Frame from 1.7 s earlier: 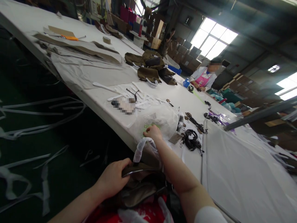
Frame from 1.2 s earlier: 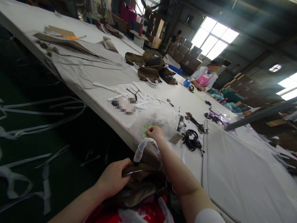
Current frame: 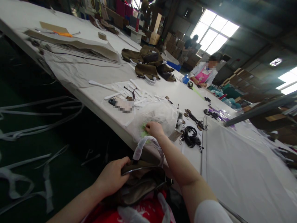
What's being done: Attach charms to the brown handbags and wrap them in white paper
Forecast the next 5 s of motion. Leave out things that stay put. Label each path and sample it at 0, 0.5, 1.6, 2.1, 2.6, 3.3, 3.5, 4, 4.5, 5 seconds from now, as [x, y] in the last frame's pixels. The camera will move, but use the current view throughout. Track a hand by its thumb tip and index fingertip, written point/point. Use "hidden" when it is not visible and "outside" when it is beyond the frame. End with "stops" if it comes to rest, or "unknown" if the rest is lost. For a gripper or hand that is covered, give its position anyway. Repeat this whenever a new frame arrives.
brown handbag with white-wrapped handles: [140, 181] [141, 181] [141, 182] [134, 181] [132, 184] [131, 188] [132, 185] [134, 187] stops
small green tag: hidden [150, 127] [156, 122] [143, 163] hidden hidden hidden hidden hidden hidden
left hand: [127, 173]/[130, 171] [128, 172]/[131, 171] [127, 172]/[130, 170] [131, 168]/[132, 166] [131, 170]/[132, 169] [135, 176]/[137, 175] [134, 172]/[133, 172] [137, 172]/[136, 175] [137, 172]/[136, 174] [135, 171]/[136, 171]
right hand: [147, 129]/[146, 128] [152, 130]/[152, 128] [160, 125]/[158, 125] [149, 166]/[145, 166] [142, 182]/[141, 181] [137, 177]/[134, 177] [137, 179]/[135, 176] [142, 176]/[137, 178] [137, 175]/[137, 178] [141, 174]/[138, 174]

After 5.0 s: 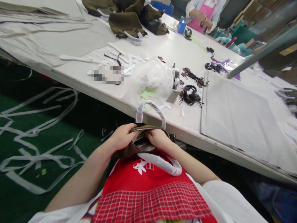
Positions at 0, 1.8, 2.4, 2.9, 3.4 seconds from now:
brown handbag with white-wrapped handles: [142, 141] [149, 141] [156, 136] [154, 136] [147, 137]
right hand: [146, 133]/[143, 134] [146, 134]/[142, 134] [193, 121]/[191, 121] [201, 115]/[199, 112] [155, 128]/[152, 129]

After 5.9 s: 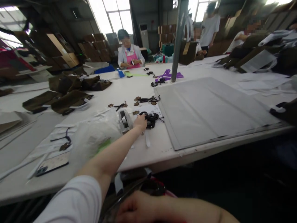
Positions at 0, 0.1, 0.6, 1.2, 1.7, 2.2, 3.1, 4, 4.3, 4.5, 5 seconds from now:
brown handbag with white-wrapped handles: [132, 193] [119, 208] outside outside outside [101, 221] [107, 213] [107, 214] stops
coiled black strap: [147, 118] [148, 119] [134, 157] [130, 156] [129, 158] [124, 163] [120, 166] [115, 174] stops
left hand: [147, 120]/[146, 117] [147, 122]/[147, 118] [126, 157]/[135, 153] [126, 169]/[126, 169] [114, 174]/[117, 168] [104, 184]/[110, 181] [101, 185]/[105, 185] [106, 199]/[108, 198] [107, 201]/[112, 199] [108, 203]/[112, 200] [107, 206]/[112, 204]
right hand: outside outside outside outside [108, 214]/outside [112, 191]/[112, 196] [110, 193]/[111, 192] [112, 196]/[115, 200] [115, 200]/[113, 203] [114, 202]/[112, 206] [113, 204]/[113, 208]

